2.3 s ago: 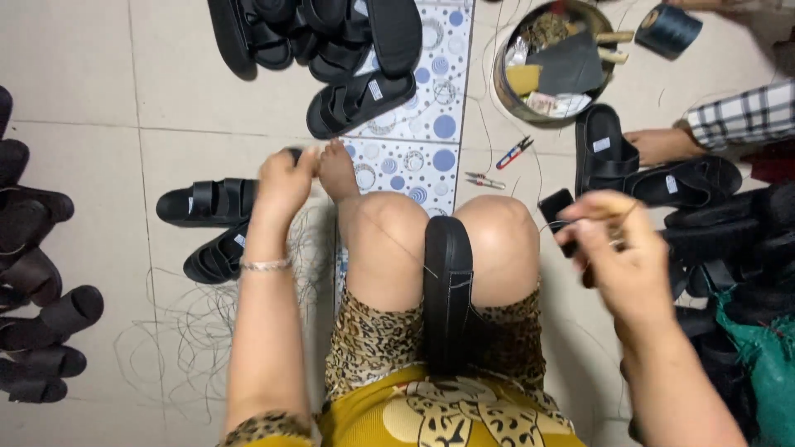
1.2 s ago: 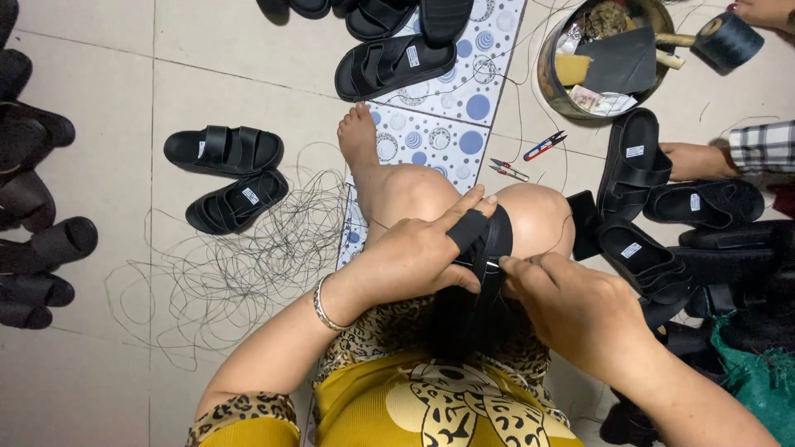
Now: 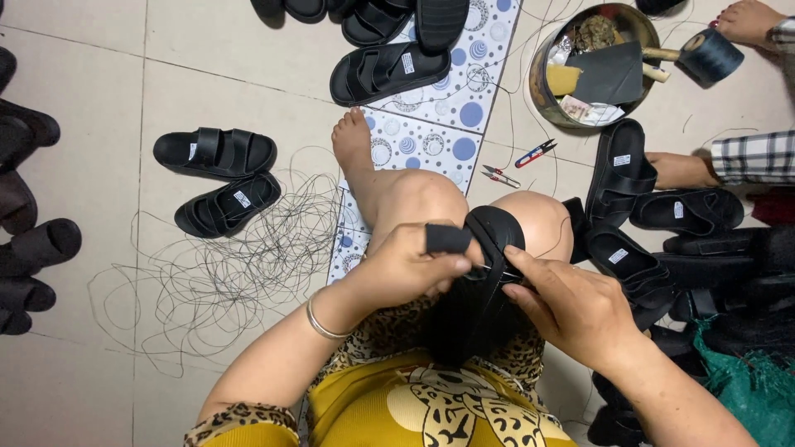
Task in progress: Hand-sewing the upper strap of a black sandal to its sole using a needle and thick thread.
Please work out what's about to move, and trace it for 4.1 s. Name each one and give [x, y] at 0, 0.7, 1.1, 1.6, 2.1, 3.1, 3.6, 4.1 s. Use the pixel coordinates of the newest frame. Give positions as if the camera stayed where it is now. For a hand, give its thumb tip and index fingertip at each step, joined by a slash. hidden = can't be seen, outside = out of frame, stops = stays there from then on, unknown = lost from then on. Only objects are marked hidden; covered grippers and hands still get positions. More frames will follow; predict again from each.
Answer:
black sandal with stitched sole: [478, 283] [481, 268] [472, 261] [510, 300] [510, 300] [484, 299] stops
wooden-handled sewing awl: [512, 274] [581, 287] [571, 259] [498, 297] [512, 294] [540, 288] [547, 288] [512, 275]
strand of thick sewing thread: [478, 267] [515, 273] [504, 262] [466, 260] [479, 266] [561, 244] stops
left hand: [464, 271]/[475, 264] [501, 296]/[489, 309] [498, 306]/[488, 316] [452, 276]/[458, 269] [485, 246]/[508, 247] [464, 301]/[484, 214] [471, 306]/[490, 223] [485, 300]/[491, 218]
right hand: [516, 284]/[518, 250] [550, 287]/[547, 293] [542, 266]/[534, 266] [487, 282]/[484, 276] [517, 322]/[525, 289] [532, 320]/[512, 283] [544, 307]/[516, 272] [518, 288]/[529, 273]

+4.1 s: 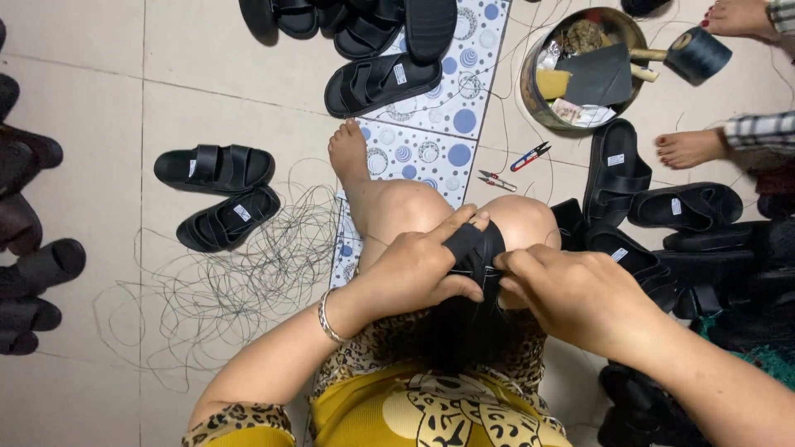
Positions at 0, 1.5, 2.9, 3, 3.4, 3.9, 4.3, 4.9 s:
wooden-handled sewing awl: [502, 272] [568, 318] [574, 264] [575, 260] [545, 279] [525, 283] [498, 276] [501, 279]
strand of thick sewing thread: [547, 236] [524, 272] [439, 216] [429, 221] [428, 239] [551, 260] [551, 260] [465, 274]
left hand: [476, 298]/[478, 216] [429, 254]/[427, 221] [377, 63]/[405, 82] [353, 84]/[373, 103] [387, 213]/[388, 172] [460, 299]/[471, 214] [473, 299]/[484, 213] [442, 299]/[447, 295]
right hand: [509, 285]/[519, 269] [527, 321]/[520, 321] [566, 267]/[547, 306] [563, 236]/[553, 275] [536, 302]/[520, 264] [517, 309]/[496, 276] [510, 288]/[495, 274] [498, 286]/[497, 256]

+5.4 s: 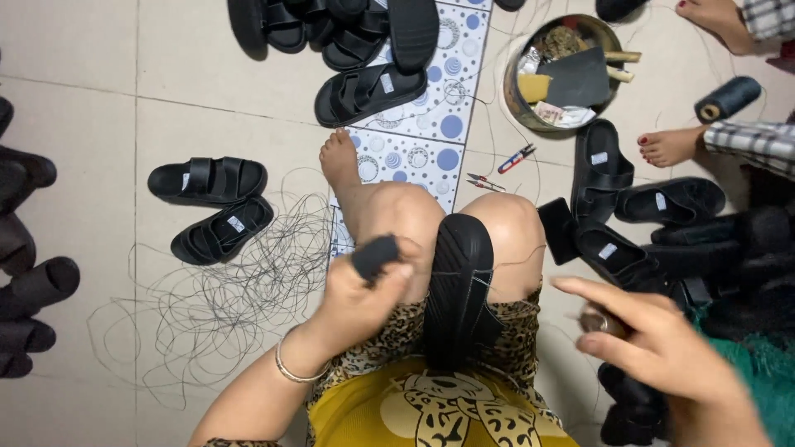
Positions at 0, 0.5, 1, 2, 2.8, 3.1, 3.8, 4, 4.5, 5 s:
black sandal with stitched sole: [457, 292] [463, 295] [443, 292] [443, 292] [443, 292] [443, 292] [438, 316] [430, 304] stops
wooden-handled sewing awl: [599, 323] [532, 337] [685, 217] hidden hidden [525, 216] [547, 289] hidden hidden hidden
red and blue thread snips: [515, 158] [515, 158] [515, 158] [515, 158] [520, 164] [518, 184] [563, 231] [529, 247] [474, 235] [485, 226]
strand of thick sewing thread: [515, 261] [503, 275] [503, 259] [414, 231] [482, 273] [482, 273] [488, 242] [415, 211] [381, 191] [365, 188]
left hand: [405, 267]/[414, 250] [482, 295]/[472, 289] [431, 311]/[415, 330] [341, 131]/[348, 151] [400, 272]/[360, 228] [405, 260]/[368, 214] [463, 263]/[453, 256] [391, 247]/[402, 254] [418, 247]/[422, 249] [405, 246]/[411, 237]
right hand: [582, 337]/[560, 284] [502, 347]/[502, 337] [655, 197]/[659, 203] [578, 235]/[566, 268] [509, 171]/[528, 161] [525, 190]/[517, 175] [564, 243]/[563, 213] [524, 258]/[513, 236] [460, 251]/[470, 235] [478, 241]/[481, 229]

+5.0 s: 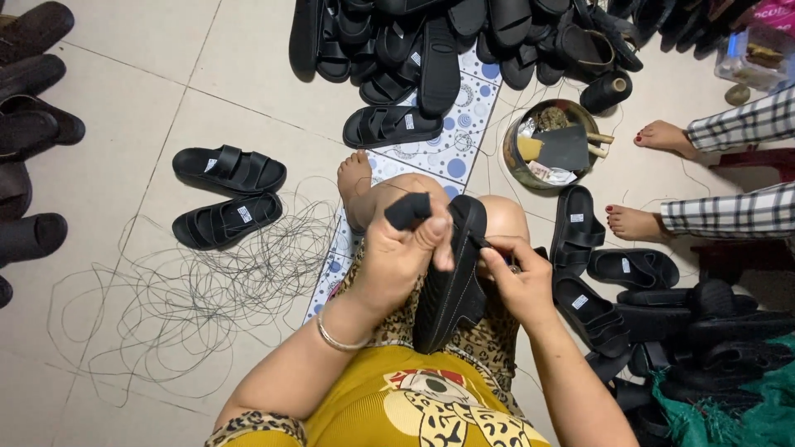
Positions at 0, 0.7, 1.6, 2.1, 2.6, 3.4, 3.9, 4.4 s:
black sandal with stitched sole: [450, 279] [454, 283] [455, 285] [461, 279] [462, 272] [459, 265] [201, 141] [214, 85]
wooden-handled sewing awl: hidden [513, 297] [506, 272] [501, 257] [499, 253] [590, 312] [566, 307] hidden
red and blue thread snips: [484, 248] [519, 246] [515, 240] [504, 241] [497, 237] [607, 246] [581, 247] [567, 250]
strand of thick sewing thread: [391, 186] [393, 231] [400, 227] [399, 222] [404, 237] hidden hidden hidden
left hand: [443, 218]/[447, 214] [470, 270]/[431, 269] [473, 267]/[439, 269] [460, 237]/[460, 247] [464, 266]/[464, 272] [412, 270]/[416, 276] [193, 174]/[222, 189] [330, 216]/[331, 229]
right hand: [482, 254]/[487, 244] [526, 252]/[512, 239] [521, 249]/[514, 238] [521, 252]/[528, 246] [511, 251]/[529, 234] [611, 254]/[606, 250] [585, 252]/[576, 250] [576, 263]/[569, 260]

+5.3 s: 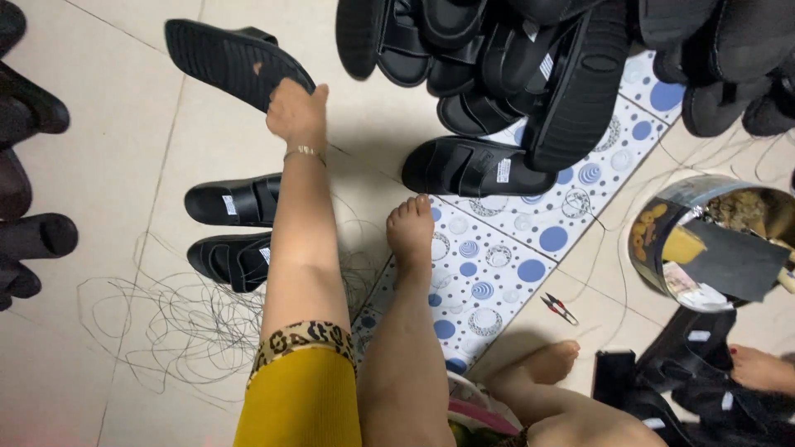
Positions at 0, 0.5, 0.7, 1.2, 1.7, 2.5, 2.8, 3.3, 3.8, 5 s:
black sandal with stitched sole: [238, 65] [184, 85] [186, 87] [259, 120] outside outside outside outside outside outside
left hand: [325, 90]/[299, 98] [218, 157]/[235, 173] [240, 186]/[253, 200] [280, 225]/[286, 217] outside outside outside outside outside outside
right hand: [392, 218]/[401, 214] [519, 263]/[524, 267] [603, 317]/[600, 324] [678, 404]/[660, 420] outside outside outside outside outside outside

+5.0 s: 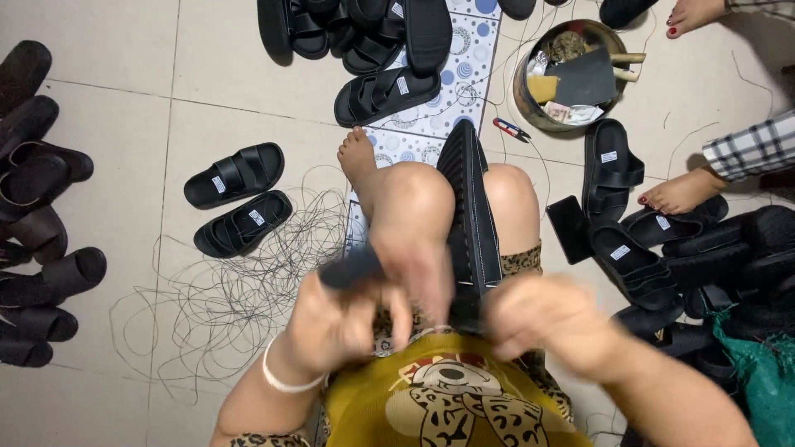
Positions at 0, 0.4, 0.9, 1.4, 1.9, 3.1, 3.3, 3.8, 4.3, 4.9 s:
black sandal with stitched sole: [472, 223] [472, 223] [468, 209] [466, 220] [466, 220] [466, 220] [466, 220] [471, 213] [465, 207] [467, 207]
wooden-handled sewing awl: hidden [525, 286] [500, 278] hidden hidden [587, 319] [606, 301] [511, 296] [503, 291] [483, 286]
strand of thick sewing thread: [429, 325] [481, 269] [393, 257] [490, 276] [548, 285] [422, 297] [582, 301] [582, 301] [582, 301] [453, 279]
left hand: [407, 330]/[422, 286] [401, 340]/[410, 340] [470, 291]/[461, 296] [370, 256]/[373, 233] [310, 254]/[308, 233] [358, 265]/[354, 249] [351, 253]/[338, 220] [468, 323]/[466, 238] [468, 318]/[461, 235] [411, 299]/[421, 297]
right hand: [513, 320]/[500, 339] [533, 207]/[518, 219] [505, 287]/[497, 274] [551, 285]/[553, 301] [779, 340]/[783, 341] [556, 312]/[551, 298] [593, 298]/[606, 247] [511, 315]/[485, 289] [505, 306]/[479, 291] [484, 298]/[477, 269]

